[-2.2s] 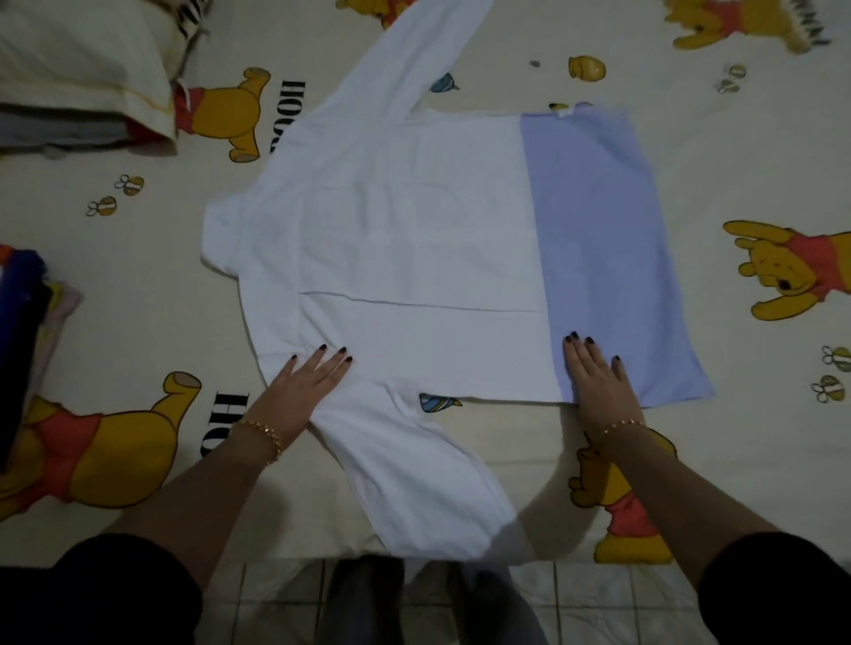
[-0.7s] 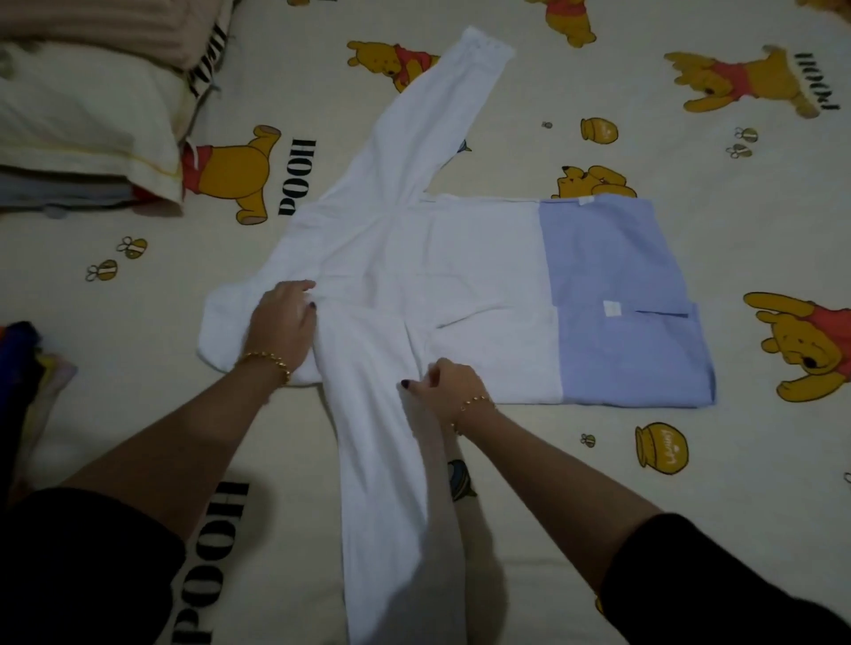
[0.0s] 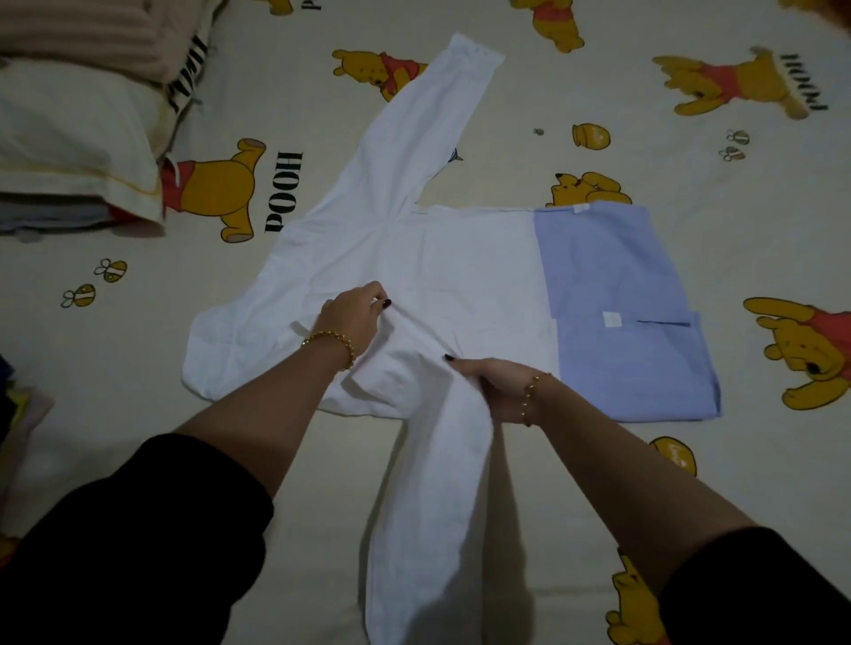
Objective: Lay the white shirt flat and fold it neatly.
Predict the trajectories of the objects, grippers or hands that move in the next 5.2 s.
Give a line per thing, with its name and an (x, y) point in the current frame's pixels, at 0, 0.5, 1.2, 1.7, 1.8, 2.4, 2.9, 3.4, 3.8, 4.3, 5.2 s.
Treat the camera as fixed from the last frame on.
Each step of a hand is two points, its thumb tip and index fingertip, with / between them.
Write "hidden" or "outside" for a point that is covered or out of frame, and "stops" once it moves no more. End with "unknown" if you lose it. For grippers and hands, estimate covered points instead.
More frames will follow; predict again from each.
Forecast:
white collared shirt with lavender hem: (449, 313) (454, 309) (456, 310) (457, 314) (457, 314) (456, 351) (454, 480) (453, 487) (446, 484) (452, 489) (465, 461)
left hand: (377, 298)/(379, 305) (377, 294)/(374, 304) (396, 354)/(410, 303) (409, 387)/(410, 339) (412, 417)/(409, 356) (293, 454)/(368, 395) outside/(326, 574) (251, 567)/(217, 516) (189, 559)/(197, 564) (312, 558)/(336, 511) (408, 399)/(427, 348)
right hand: (441, 368)/(432, 382) (587, 318)/(567, 330) (598, 344)/(602, 294) (622, 406)/(621, 350) (606, 426)/(599, 358) (634, 440)/(610, 397) (642, 622)/(614, 549) (368, 586)/(366, 533) (367, 549)/(365, 510) (430, 541)/(430, 506) (600, 393)/(601, 354)

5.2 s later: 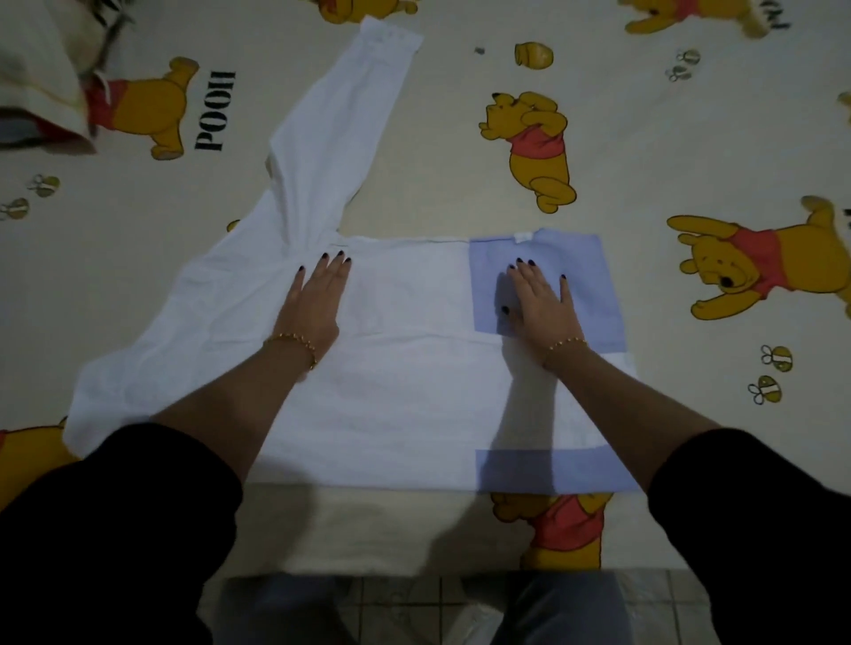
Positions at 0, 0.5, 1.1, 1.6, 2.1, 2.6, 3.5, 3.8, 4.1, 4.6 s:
white collared shirt with lavender hem: (379, 362) (391, 364) (373, 409) (374, 410) (373, 407) (369, 411) (301, 409) (338, 409) (358, 417) (354, 415)
left hand: (323, 302)/(341, 254) (347, 284)/(338, 238) (315, 379)/(323, 370) (357, 365)/(363, 347) (368, 341)/(372, 330) (354, 416)/(356, 378) (197, 284)/(198, 294) (278, 345)/(267, 316) (256, 348)/(252, 353) (243, 434)/(253, 384)
right hand: (512, 301)/(516, 265) (508, 268)/(522, 245) (540, 407)/(559, 385) (530, 352)/(531, 342) (594, 329)/(609, 326) (493, 407)/(520, 367) (275, 286)/(252, 262) (387, 291)/(392, 286) (505, 327)/(486, 308) (542, 431)/(542, 405)

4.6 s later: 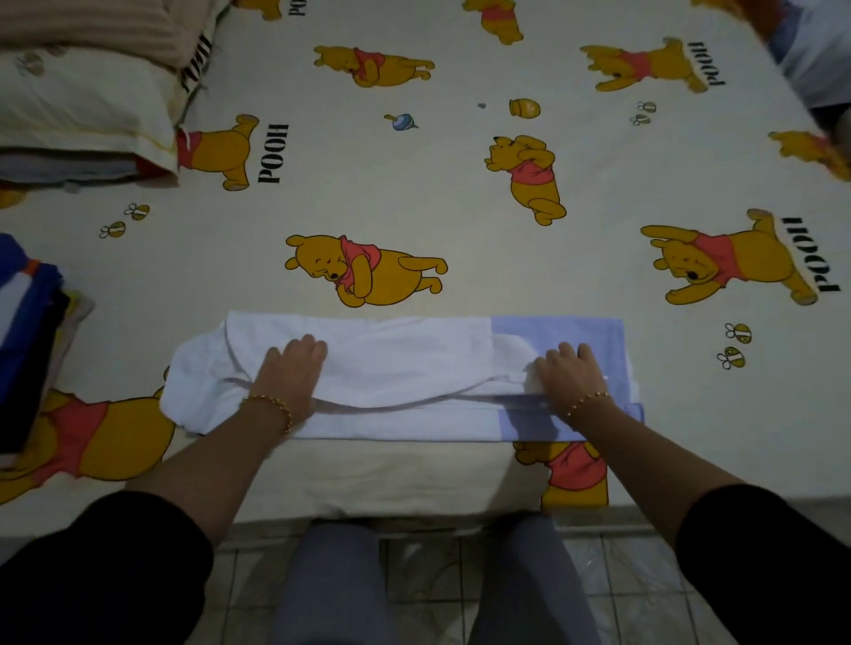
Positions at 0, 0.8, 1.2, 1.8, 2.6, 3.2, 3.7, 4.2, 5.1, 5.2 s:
white collared shirt with lavender hem: (399, 379) (400, 378) (400, 376) (406, 379) (371, 372) (354, 374) (293, 368) (282, 373) (403, 273) (404, 278)
left hand: (310, 394)/(319, 354) (364, 383)/(350, 386) (355, 343)/(353, 356) (430, 380)/(424, 344) (460, 355)/(469, 363) (432, 369)/(424, 357) (342, 345)/(340, 354) (218, 365)/(223, 361) (317, 277)/(333, 273) (335, 304)/(346, 300)
right hand: (552, 390)/(550, 369) (556, 372)/(558, 371) (565, 345)/(572, 344) (480, 384)/(490, 345) (494, 361)/(502, 349) (509, 362)/(522, 373) (430, 350)/(418, 352) (316, 358)/(360, 372) (407, 343)/(401, 315) (417, 355)/(412, 336)

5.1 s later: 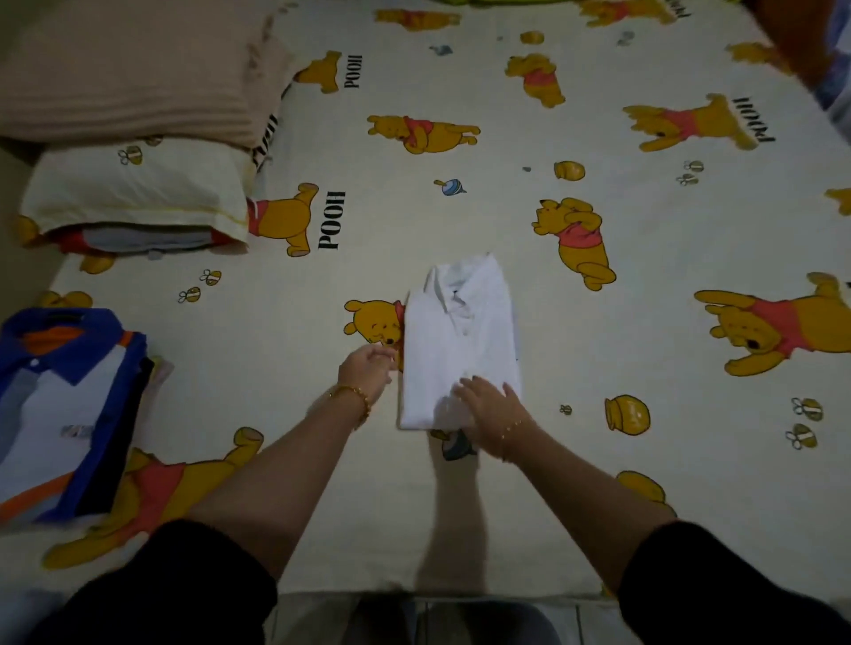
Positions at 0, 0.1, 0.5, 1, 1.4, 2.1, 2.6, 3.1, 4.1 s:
white collared shirt with lavender hem: (460, 348) (462, 354) (465, 354) (473, 372) (469, 428) (471, 418) stops
left hand: (383, 358)/(397, 353) (397, 381)/(407, 376) (414, 380)/(400, 380) (414, 418)/(417, 422) (409, 451)/(411, 472) (411, 376)/(409, 386) (441, 381)/(421, 354) (462, 315)/(436, 323) (434, 339)/(436, 341)
right hand: (465, 419)/(458, 389) (474, 430)/(467, 408) (507, 374)/(510, 382) (529, 407)/(530, 431) (524, 447)/(522, 474) (533, 372)/(535, 384) (501, 379)/(527, 353) (498, 315)/(509, 321) (522, 341)/(512, 341)

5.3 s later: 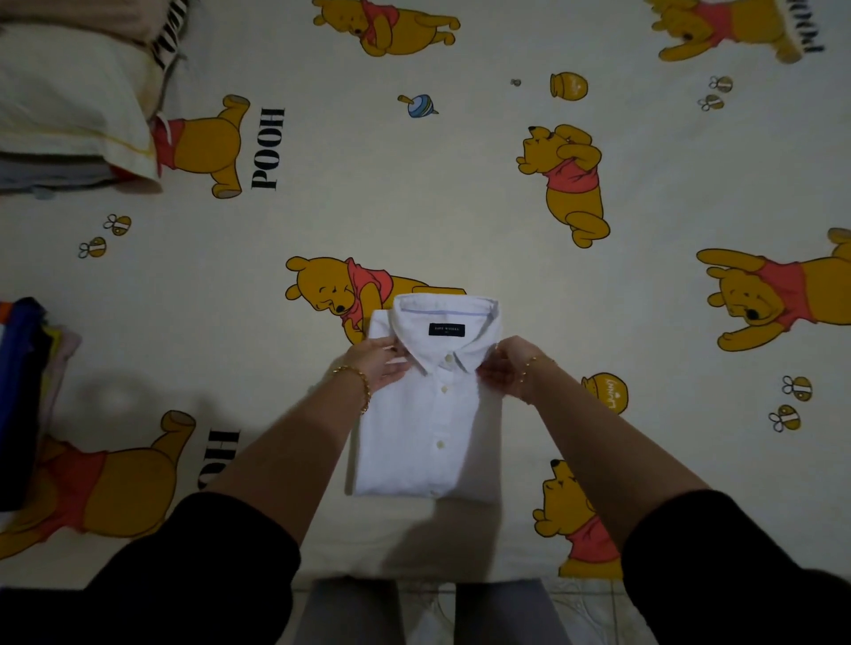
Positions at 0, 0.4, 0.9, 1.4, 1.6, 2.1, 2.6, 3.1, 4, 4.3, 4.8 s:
white collared shirt with lavender hem: (429, 403) (430, 399) (431, 400) (432, 412) (434, 410) (431, 405) (366, 438) (159, 581) outside outside outside
left hand: (393, 352)/(401, 340) (399, 306)/(382, 304) (367, 382)/(363, 394) (364, 441)/(364, 466) (368, 433)/(353, 423) (390, 397)/(356, 373) (304, 408)/(302, 393) (23, 539)/(58, 513) outside outside outside
right hand: (496, 357)/(487, 360) (489, 311)/(500, 313) (493, 386)/(496, 412) (499, 457)/(503, 486) (500, 446)/(506, 429) (479, 405)/(506, 382) (414, 445)/(427, 438) (256, 580)/(258, 573) outside outside outside

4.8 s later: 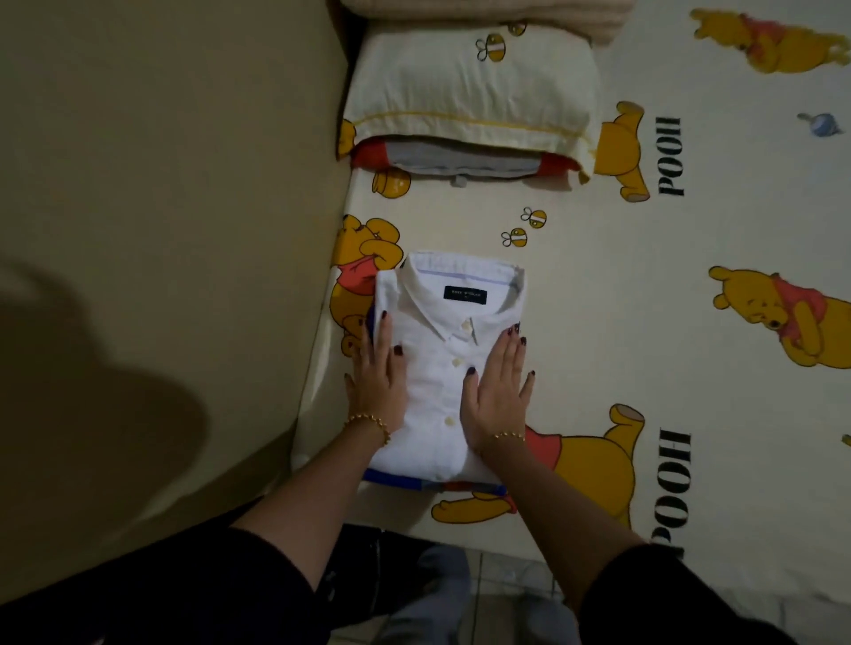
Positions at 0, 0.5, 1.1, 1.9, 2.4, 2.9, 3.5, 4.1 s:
white collared shirt with lavender hem: (443, 375) (445, 360) (769, 497) outside outside outside outside outside
stack of folded clothes with blue polo: (423, 483) (426, 476) outside outside outside outside outside outside
left hand: (398, 346)/(387, 309) (406, 330)/(389, 346) (756, 462)/(666, 426) unknown
right hand: (476, 370)/(508, 332) (489, 347)/(492, 369) outside/(793, 477) unknown

